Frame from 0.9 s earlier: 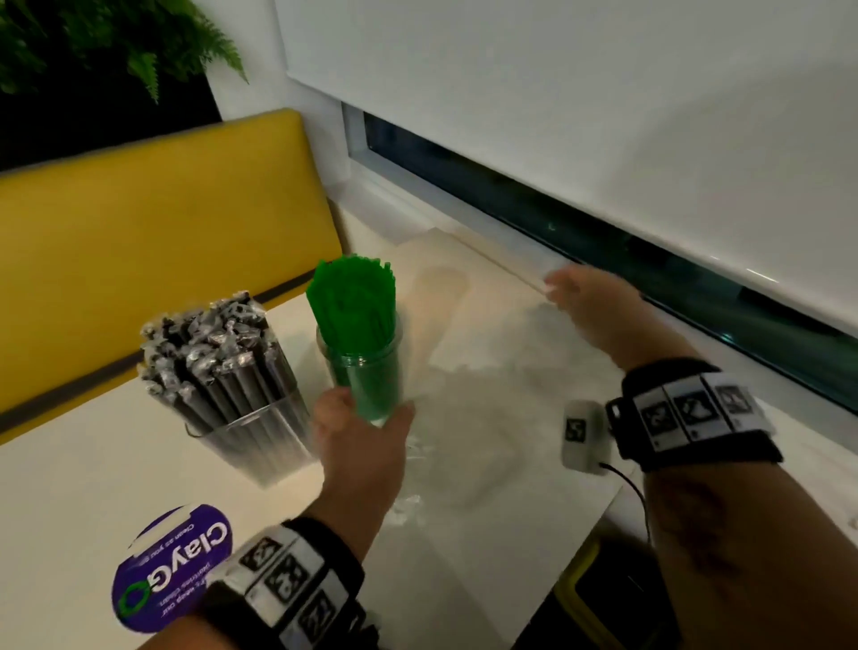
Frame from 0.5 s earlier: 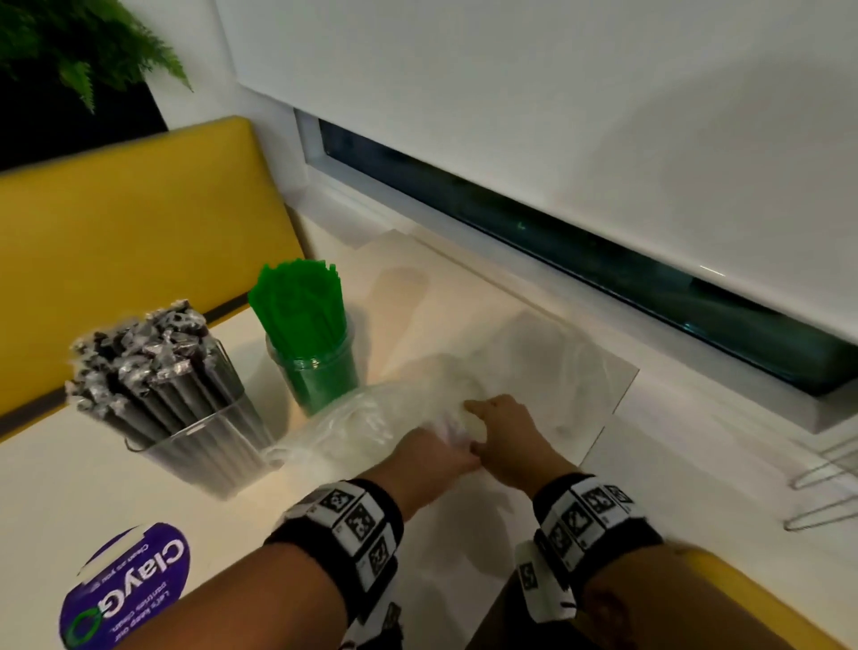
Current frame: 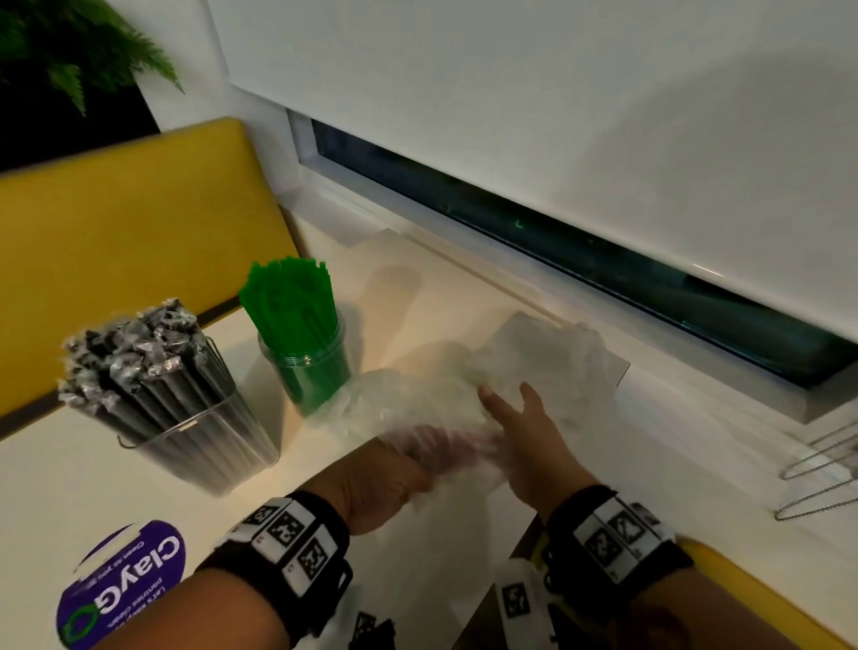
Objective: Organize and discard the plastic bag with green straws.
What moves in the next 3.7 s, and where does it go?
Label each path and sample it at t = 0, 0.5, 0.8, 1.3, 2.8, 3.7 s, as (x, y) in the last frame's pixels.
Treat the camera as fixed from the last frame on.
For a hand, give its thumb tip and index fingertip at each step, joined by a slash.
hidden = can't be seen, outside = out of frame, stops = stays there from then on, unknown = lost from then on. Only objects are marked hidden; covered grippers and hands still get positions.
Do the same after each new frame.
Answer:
clear plastic bag: (436, 429) (442, 439) (439, 472) (434, 460) (458, 479) (422, 473)
left hand: (434, 491)/(481, 449) (372, 392)/(398, 420) (432, 434)/(431, 420) (421, 436)/(409, 374) (368, 520)/(412, 500) (417, 479)/(409, 482)
right hand: (485, 384)/(513, 378) (524, 346)/(517, 358) (439, 438)/(455, 397) (444, 412)/(442, 431) (536, 391)/(530, 392) (435, 467)/(399, 446)

